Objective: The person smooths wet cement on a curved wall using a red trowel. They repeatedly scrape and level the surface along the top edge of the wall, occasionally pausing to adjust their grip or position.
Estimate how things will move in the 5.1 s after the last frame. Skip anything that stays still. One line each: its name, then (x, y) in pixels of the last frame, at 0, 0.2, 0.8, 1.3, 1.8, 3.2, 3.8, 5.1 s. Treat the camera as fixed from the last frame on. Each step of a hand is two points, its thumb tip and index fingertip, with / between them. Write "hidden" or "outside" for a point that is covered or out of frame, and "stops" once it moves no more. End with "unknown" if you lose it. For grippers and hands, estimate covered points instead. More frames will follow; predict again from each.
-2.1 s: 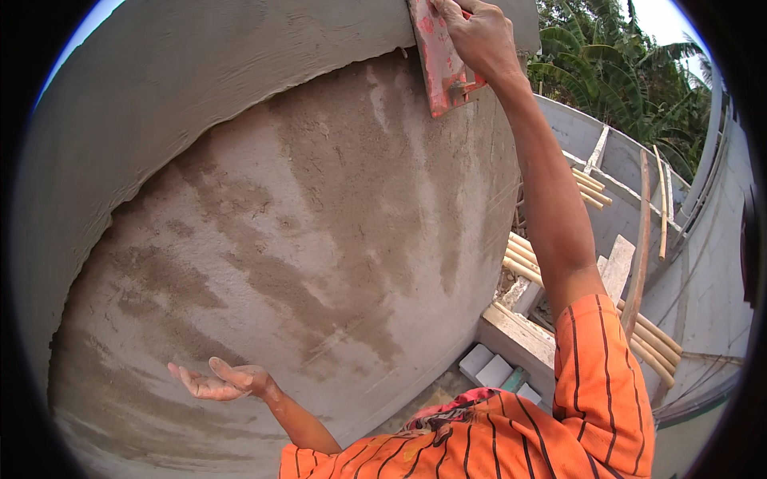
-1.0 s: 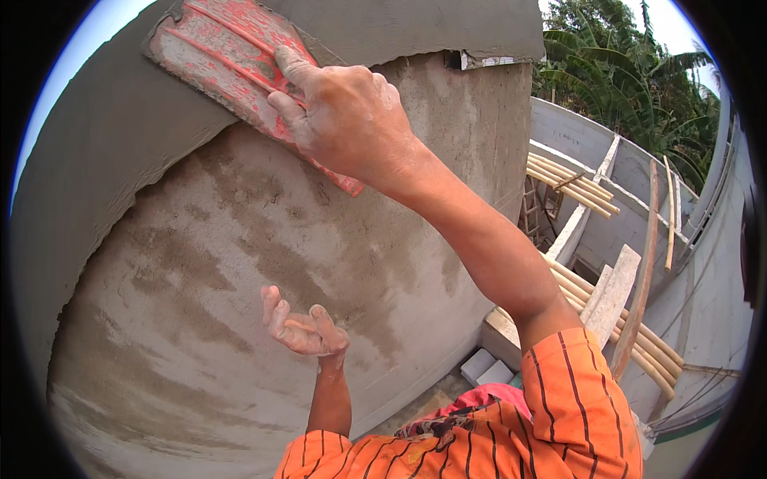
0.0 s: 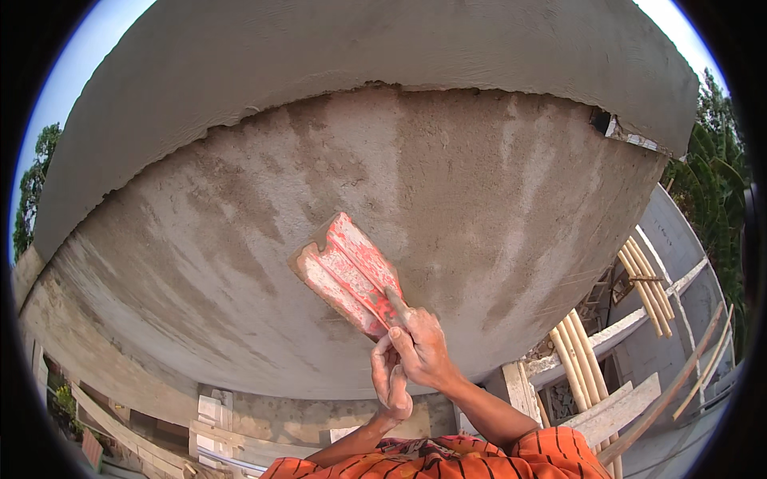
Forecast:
red plastering trowel: (354, 278) (338, 294) (278, 117) (110, 150) (479, 71) (368, 47) (126, 154) (531, 308)
left hand: (400, 368)/(389, 334) (397, 365)/(376, 336) (264, 141)/(230, 139) (100, 102)/(102, 118) (492, 71)/(452, 47) (346, 57)/(299, 46) (123, 108)/(125, 124) (528, 346)/(514, 310)
right hand: (393, 333)/(391, 297) (396, 364)/(381, 330) (643, 198)/(643, 188) (631, 188)/(634, 185) (634, 189)/(637, 187) (632, 188)/(639, 186) (625, 183)/(632, 181) (606, 289)/(619, 269)

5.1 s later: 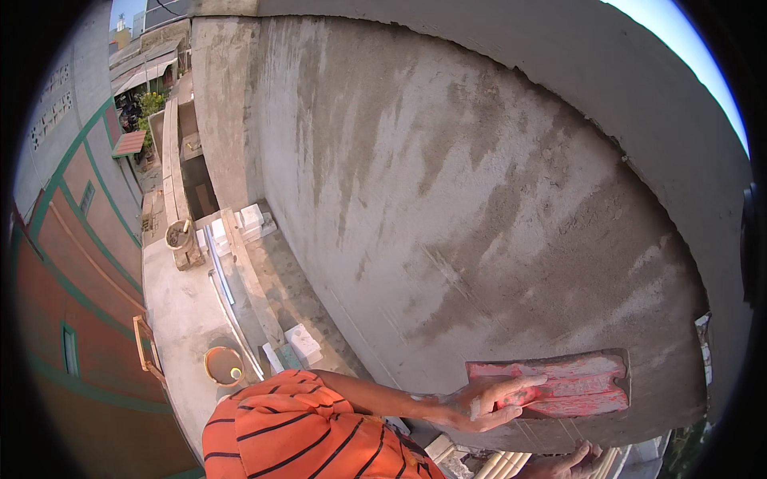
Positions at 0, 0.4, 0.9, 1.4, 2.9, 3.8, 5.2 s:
red plastering trowel: (549, 386) (572, 349) (638, 229) (683, 273) (643, 134) (624, 109) (682, 194)
left hand: (516, 409)/(539, 374) (513, 398)/(539, 350) (433, 373)/(445, 368) (418, 362)/(429, 359) (441, 303)/(455, 302) (439, 285)/(455, 283) (427, 202)/(466, 211)
right hand: (588, 445)/(607, 446) (494, 381)/(542, 382) (633, 276)/(644, 262) (685, 252)/(690, 249) (647, 99)/(658, 99) (626, 101)/(636, 96) (682, 132)/(688, 136)

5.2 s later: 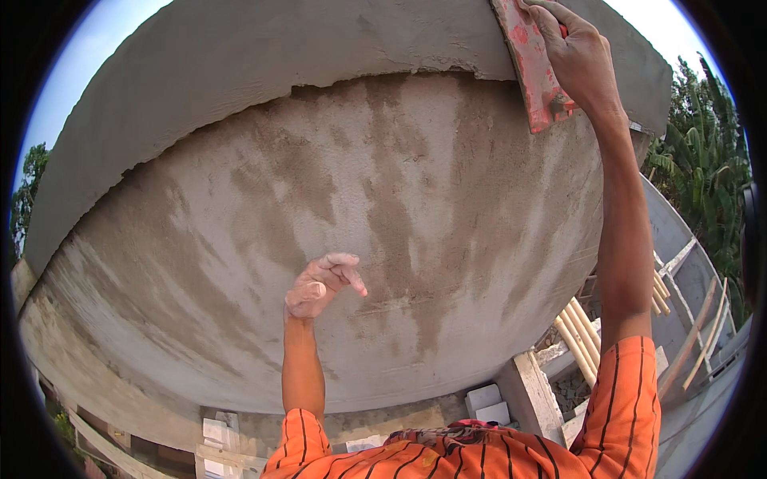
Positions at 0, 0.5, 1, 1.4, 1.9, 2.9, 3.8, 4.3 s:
red plastering trowel: (536, 57) (521, 42) (547, 56) (606, 85) (268, 66) (399, 50) (514, 289) (451, 334)
left hand: (337, 296)/(368, 261) (447, 325)/(468, 292) (426, 324)/(446, 282) (397, 336)/(409, 304) (487, 323)/(497, 291) (424, 363)/(420, 353) outside (427, 477)/(419, 478)
right hand: (504, 8)/(499, 5) outside (522, 17)/(522, 16) (610, 65)/(604, 58) (264, 89)/(272, 88) (393, 68)/(397, 69) (535, 305)/(533, 289) (475, 334)/(478, 333)

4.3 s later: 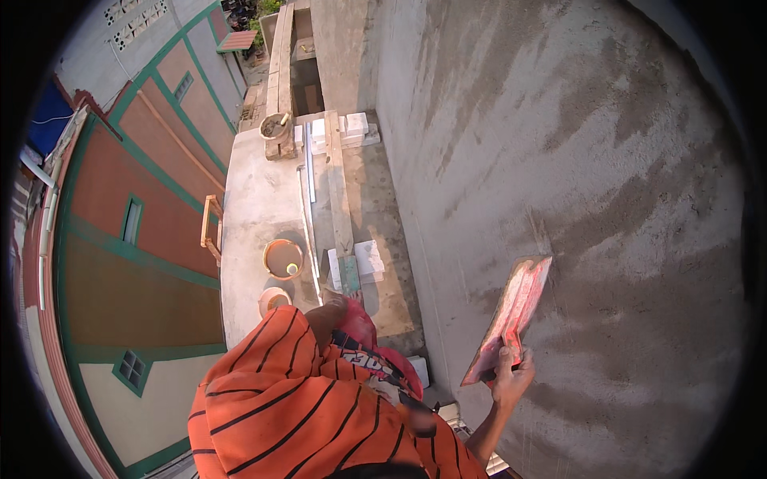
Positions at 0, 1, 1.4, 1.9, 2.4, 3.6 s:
red plastering trowel: (509, 321) hidden (669, 25) outside outside (317, 228)
left hand: (338, 307)/(337, 300) (653, 52)/(631, 5) (665, 36)/(642, 2) outside (629, 2)/outside (320, 236)/(311, 232)
right hand: (506, 348)/(506, 353) (667, 298)/(672, 291) (666, 315)/(671, 308) (669, 289)/(675, 288) (675, 300)/(681, 299) (681, 265)/(693, 288)

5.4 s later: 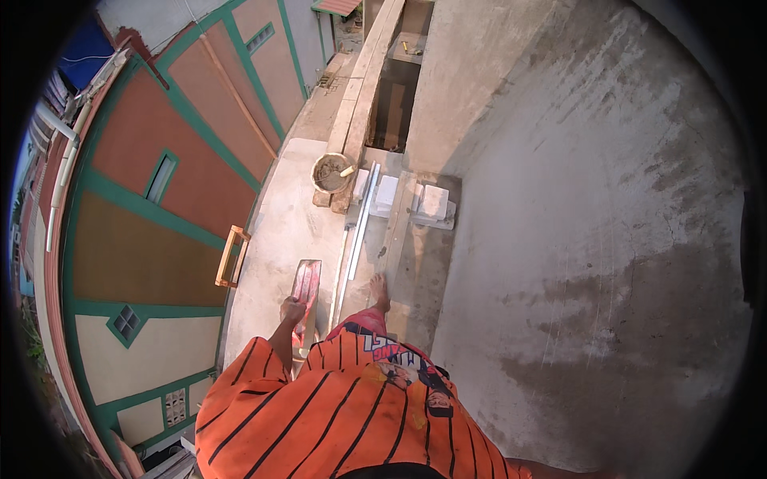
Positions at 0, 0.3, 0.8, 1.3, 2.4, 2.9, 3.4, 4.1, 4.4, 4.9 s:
red plastering trowel: (304, 302) (341, 232) (316, 227) (380, 95) outside outside outside outside outside outside
left hand: (306, 306)/(298, 302) (340, 244)/(334, 239) (324, 230)/(313, 231) (379, 106)/(372, 103) outside outside outside outside outside outside
right hand: (653, 427)/(661, 444) (672, 256)/(689, 276) unknown

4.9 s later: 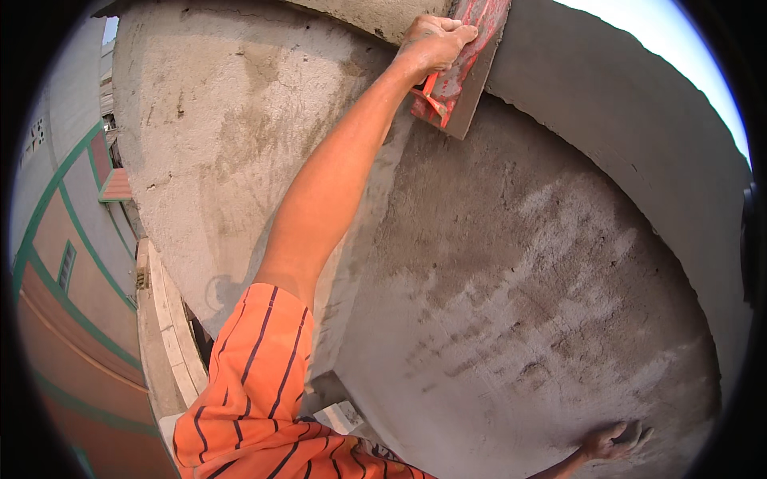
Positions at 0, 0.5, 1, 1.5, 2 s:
red plastering trowel: (464, 57) (476, 62) (479, 95) (520, 100) (492, 85)
left hand: (479, 31)/(472, 36) (491, 39)/(481, 41) (477, 79)/(459, 61) (515, 99)/(494, 76) (520, 64)/(501, 50)

